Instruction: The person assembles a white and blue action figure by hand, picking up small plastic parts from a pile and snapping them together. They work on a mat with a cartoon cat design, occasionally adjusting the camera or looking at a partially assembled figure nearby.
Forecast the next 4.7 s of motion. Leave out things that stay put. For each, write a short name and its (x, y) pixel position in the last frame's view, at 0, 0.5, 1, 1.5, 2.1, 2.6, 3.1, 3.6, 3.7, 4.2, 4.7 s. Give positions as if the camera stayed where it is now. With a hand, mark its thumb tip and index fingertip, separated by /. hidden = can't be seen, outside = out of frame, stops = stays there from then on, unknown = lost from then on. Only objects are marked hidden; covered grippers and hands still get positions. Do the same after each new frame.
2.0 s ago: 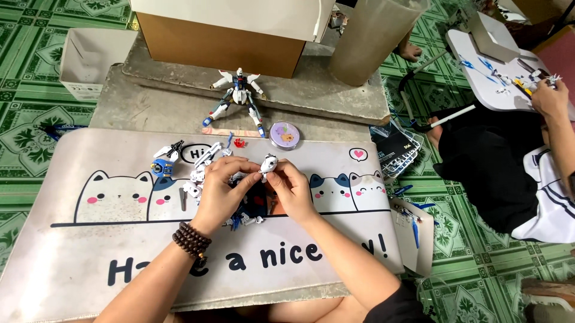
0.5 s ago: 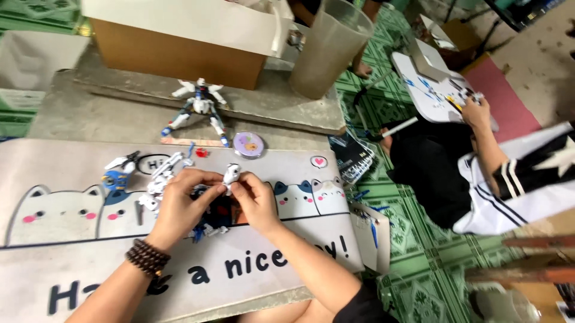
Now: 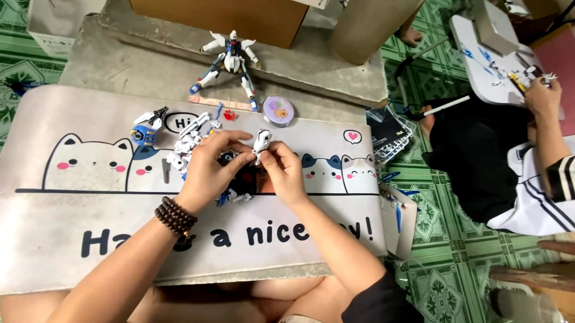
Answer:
left hand: (254, 155)/(252, 137) (252, 154)/(251, 148) (251, 152)/(251, 148) (253, 153)/(255, 146) (253, 155)/(254, 148) (253, 154)/(253, 149) (252, 153)/(249, 144) (252, 151)/(251, 144) (253, 150)/(252, 145) (253, 151)/(249, 150) (252, 149)/(252, 154)

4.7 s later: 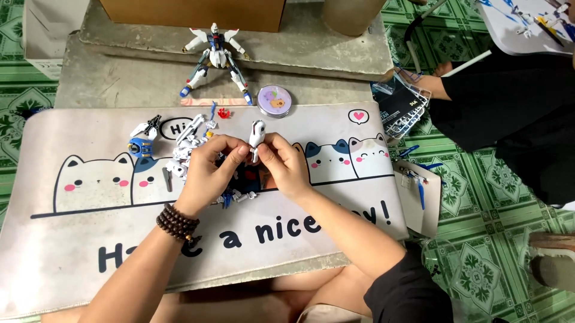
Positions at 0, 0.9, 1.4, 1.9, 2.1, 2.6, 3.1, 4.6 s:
left hand: (248, 146)/(248, 151) (245, 152)/(241, 151) (250, 146)/(247, 145) (252, 151)/(250, 147) (250, 152)/(249, 148) (249, 152)/(248, 150) (240, 150)/(238, 155) (193, 147)/(207, 115)

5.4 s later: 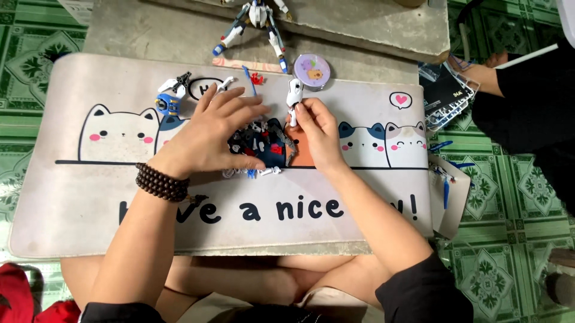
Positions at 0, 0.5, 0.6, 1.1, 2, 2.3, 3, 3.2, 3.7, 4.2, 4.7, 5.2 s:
white figure limb assembly: (294, 96) (293, 96) (291, 97) (292, 97) (286, 112) (285, 108) (287, 114) (289, 108) (291, 102) (291, 102) (292, 105) (288, 102)
tiny white plastic part: hidden hidden hidden hidden (272, 129) (267, 116) hidden hidden hidden hidden hidden hidden
left hand: (268, 173)/(268, 109) (220, 132)/(234, 139) (225, 141)/(230, 149) (232, 149)/(229, 144) (271, 119)/(279, 124) (262, 107)/(275, 112) (268, 110)/(276, 116) (270, 107)/(275, 124) (274, 107)/(278, 129) (272, 108)/(277, 125) (277, 116)/(279, 132) (281, 123)/(281, 125)
right hand: (299, 105)/(291, 112) (300, 106)/(291, 111) (299, 107)/(290, 112) (298, 107)/(290, 113) (290, 119)/(284, 123) (287, 119)/(282, 126) (288, 120)/(284, 126) (289, 117)/(285, 126) (293, 114)/(289, 115) (291, 114)/(287, 117) (292, 116)/(288, 123) (296, 115)/(287, 108)

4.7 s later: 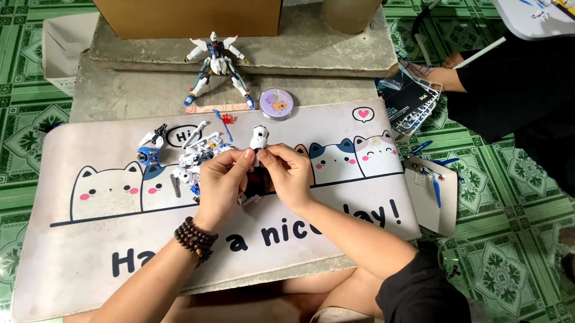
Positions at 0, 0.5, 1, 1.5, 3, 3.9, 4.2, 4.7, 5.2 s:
white figure limb assembly: (259, 139) (254, 137) (248, 146) (250, 151) (243, 149) (240, 147) (239, 146) (243, 146) (248, 150)
left hand: (247, 150)/(253, 164) (251, 156)/(253, 158) (253, 160)/(246, 158) (256, 163)/(255, 160) (247, 159)/(242, 145) (244, 154)/(243, 147) (243, 151)/(242, 150) (249, 156)/(244, 143) (254, 159)/(248, 144)
right hand: (259, 148)/(257, 156) (261, 147)/(254, 143) (256, 162)/(247, 151) (249, 166)/(244, 151) (250, 162)/(247, 159) (250, 166)/(251, 173) (248, 166)/(252, 174) (251, 160)/(255, 168) (254, 155)/(251, 151)

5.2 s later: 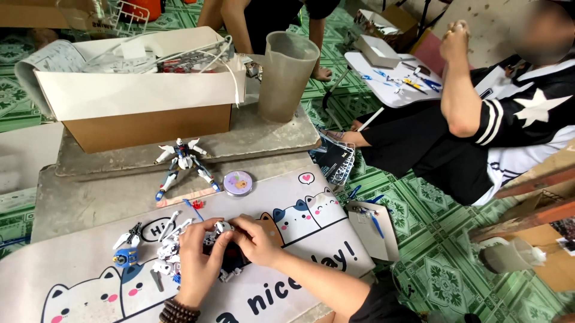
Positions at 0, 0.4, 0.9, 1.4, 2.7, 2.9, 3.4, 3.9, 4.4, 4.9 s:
white figure limb assembly: (222, 228) (197, 221) (204, 220) (201, 220) (201, 220) (202, 226) (203, 222) (204, 226) (209, 226) (223, 231)
left hand: (228, 235)/(220, 223) (200, 227)/(192, 219) (208, 224)/(204, 214) (204, 226)/(200, 217) (202, 225)/(191, 213) (202, 225)/(198, 216) (198, 222)/(203, 217) (203, 226)/(199, 213) (203, 227)/(205, 220) (209, 234)/(214, 233)
right hand: (229, 231)/(224, 228) (207, 225)/(202, 220) (216, 226)/(210, 222) (214, 227)/(212, 229) (212, 224)/(207, 224) (209, 230)/(203, 226) (217, 215)/(218, 216) (216, 222)/(213, 224) (222, 226)/(221, 232) (219, 243)/(216, 225)

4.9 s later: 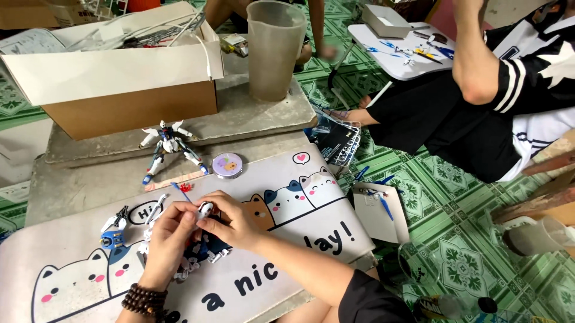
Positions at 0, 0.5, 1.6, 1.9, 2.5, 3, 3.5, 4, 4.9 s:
white figure limb assembly: (206, 210) (208, 210) (213, 205) (213, 208) (215, 206) (228, 198) (216, 204) (215, 203) (223, 207)
left hand: (191, 213)/(198, 213) (192, 211)/(199, 212) (200, 210)/(208, 228) (206, 218)/(215, 234) (219, 215)/(227, 228) (225, 219)/(239, 216) (208, 218)/(219, 229) (204, 218)/(223, 221) (135, 224)/(130, 210)
right hand: (199, 221)/(197, 203) (202, 221)/(203, 205) (209, 209)/(207, 207) (214, 209)/(209, 212) (213, 200)/(211, 211) (233, 188)/(218, 195) (220, 200)/(211, 205) (221, 197)/(211, 204) (217, 199)/(215, 187)

